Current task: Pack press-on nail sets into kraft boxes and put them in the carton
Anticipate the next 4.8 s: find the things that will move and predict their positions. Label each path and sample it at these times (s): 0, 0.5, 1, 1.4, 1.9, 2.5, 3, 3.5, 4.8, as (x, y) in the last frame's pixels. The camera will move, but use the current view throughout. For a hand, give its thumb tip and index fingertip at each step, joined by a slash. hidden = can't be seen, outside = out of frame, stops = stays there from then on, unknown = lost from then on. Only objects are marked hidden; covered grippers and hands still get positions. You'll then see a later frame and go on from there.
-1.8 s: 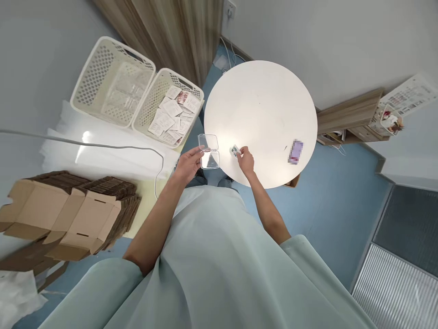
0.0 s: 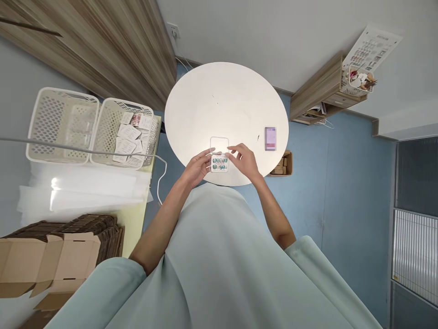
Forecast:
clear plastic hinged case: (220, 155) (213, 159) (210, 164) (210, 163) (211, 161) (203, 160) (199, 160) (200, 162) (196, 162)
card of teal press-on nails: (220, 164) (212, 166) (210, 164) (210, 163) (211, 161) (203, 160) (199, 160) stops
left hand: (213, 154)/(216, 149) (206, 156)/(211, 153) (201, 151)/(208, 155) (204, 156)/(207, 153) (205, 159)/(206, 156) (200, 164)/(198, 162) (194, 163)/(193, 163) (196, 169)/(194, 165) (125, 182)/(125, 177)
right hand: (225, 152)/(226, 150) (221, 134)/(221, 143) (219, 158)/(219, 158) (217, 167)/(221, 165) (215, 166)/(219, 173) (206, 165)/(212, 172) (203, 165)/(204, 169) (205, 167)/(205, 171) (124, 182)/(127, 183)

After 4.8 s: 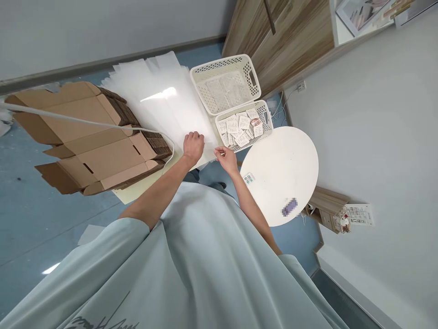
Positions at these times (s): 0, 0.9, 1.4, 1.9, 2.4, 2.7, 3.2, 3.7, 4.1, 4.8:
white foam wrap sheet: (183, 111) (195, 117) (242, 111) (272, 171) (279, 194) (279, 198) (276, 199) (270, 191) (273, 183) (264, 183)
left hand: (206, 143)/(207, 138) (207, 138)/(196, 129) (240, 140)/(235, 126) (267, 182)/(274, 174) (274, 197)/(275, 189) (276, 200)/(273, 192) (281, 198)/(274, 194) (274, 186)/(269, 185) (266, 174)/(263, 173) (242, 184)/(247, 177)
right hand: (214, 150)/(213, 150) (222, 137)/(221, 138) (248, 174)/(248, 172) (279, 188)/(277, 185) (292, 204)/(282, 208) (291, 203)/(283, 209) (280, 196)/(273, 194) (274, 192)/(272, 190) (279, 192)/(278, 192) (276, 193)/(277, 193)

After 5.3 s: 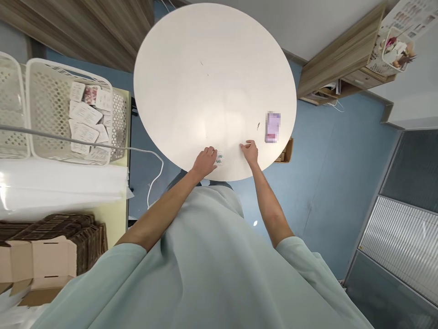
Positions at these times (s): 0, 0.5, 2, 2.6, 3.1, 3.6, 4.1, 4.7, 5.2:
white foam wrap sheet: (224, 133) (227, 133) (217, 133) (216, 136) (217, 138) (213, 140) (212, 141) (213, 138) (214, 147)
left hand: (218, 166)/(219, 153) (218, 165)/(219, 153) (210, 159)/(209, 160) (214, 161)/(216, 152) (216, 171)/(223, 157) (216, 166)/(220, 159) (215, 158)/(209, 151) (213, 157)/(214, 142) (211, 167)/(213, 152)
right hand: (241, 144)/(246, 142) (240, 163)/(239, 163) (222, 160)/(224, 159) (220, 159)/(222, 161) unknown

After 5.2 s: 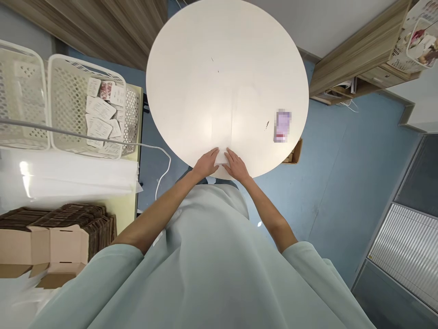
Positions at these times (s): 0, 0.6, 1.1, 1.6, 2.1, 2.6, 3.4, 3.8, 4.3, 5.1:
white foam wrap sheet: (221, 144) (221, 138) (222, 130) (221, 145) (221, 142) (223, 135) (221, 151) (221, 145) (218, 142) (203, 147)
left hand: (218, 164)/(220, 150) (217, 147)/(213, 151) (221, 142)/(222, 131) (218, 169)/(222, 155) (218, 155)/(220, 152) (220, 146)/(215, 142) (217, 169)/(221, 157) (218, 152)/(216, 153) (216, 149)/(211, 143) (195, 151)/(196, 146)
right hand: (223, 163)/(223, 153) (226, 147)/(228, 148) (226, 145)/(222, 134) (222, 165)/(221, 155) (222, 155)/(223, 149) (225, 143)/(228, 137) (220, 169)/(220, 158) (224, 152)/(225, 148) (226, 144)/(224, 137) (205, 153)/(206, 151)

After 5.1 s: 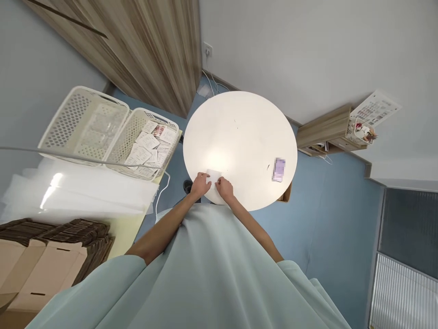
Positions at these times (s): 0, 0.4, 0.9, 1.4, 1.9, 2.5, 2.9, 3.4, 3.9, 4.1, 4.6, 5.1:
kraft cardboard mailer box: (36, 272) (36, 272) (36, 272) (36, 272) (36, 272) (31, 273) (19, 281) outside (161, 223) (218, 191) (243, 175) (243, 175)
left hand: (210, 181)/(210, 177) (207, 179)/(210, 175) (208, 186)/(210, 185) (182, 204)/(185, 202) (92, 251)/(86, 245) (85, 253)/(95, 243) (76, 261)/(90, 247) outside (189, 229)/(207, 219) (225, 207)/(239, 200) (240, 196)/(249, 192) (226, 195)/(230, 190)
right hand: (217, 183)/(217, 182) (218, 183)/(216, 181) (226, 185)/(225, 186) (210, 202)/(210, 202) (134, 245)/(137, 243) (101, 258)/(97, 254) (112, 254)/(111, 250) (75, 254)/(77, 240) (207, 209)/(212, 203) (246, 194)/(244, 193) (256, 186)/(254, 186) (255, 177)/(257, 172)

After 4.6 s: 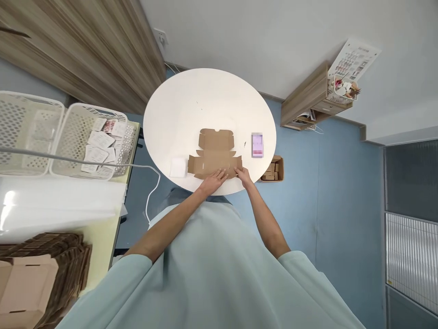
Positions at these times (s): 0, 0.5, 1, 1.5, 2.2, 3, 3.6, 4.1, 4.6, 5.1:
kraft cardboard mailer box: (216, 158) (218, 159) (216, 158) (223, 160) (231, 162) (233, 164) stops
left hand: (218, 181)/(229, 176) (205, 182)/(209, 178) (204, 176)/(201, 166) (202, 173)/(209, 161) (208, 164)/(207, 155) (218, 169)/(217, 166) (216, 169)/(217, 167) (217, 170)/(217, 167) (219, 172)/(217, 171) (219, 173)/(216, 174)
right hand: (234, 167)/(233, 168) (232, 159)/(234, 153) (219, 173)/(224, 155) (224, 181)/(231, 160) (229, 183)/(239, 164) (228, 185)/(238, 167) (245, 185)/(248, 183) (236, 179)/(238, 179) (241, 182)/(238, 183) (242, 183)/(240, 184)

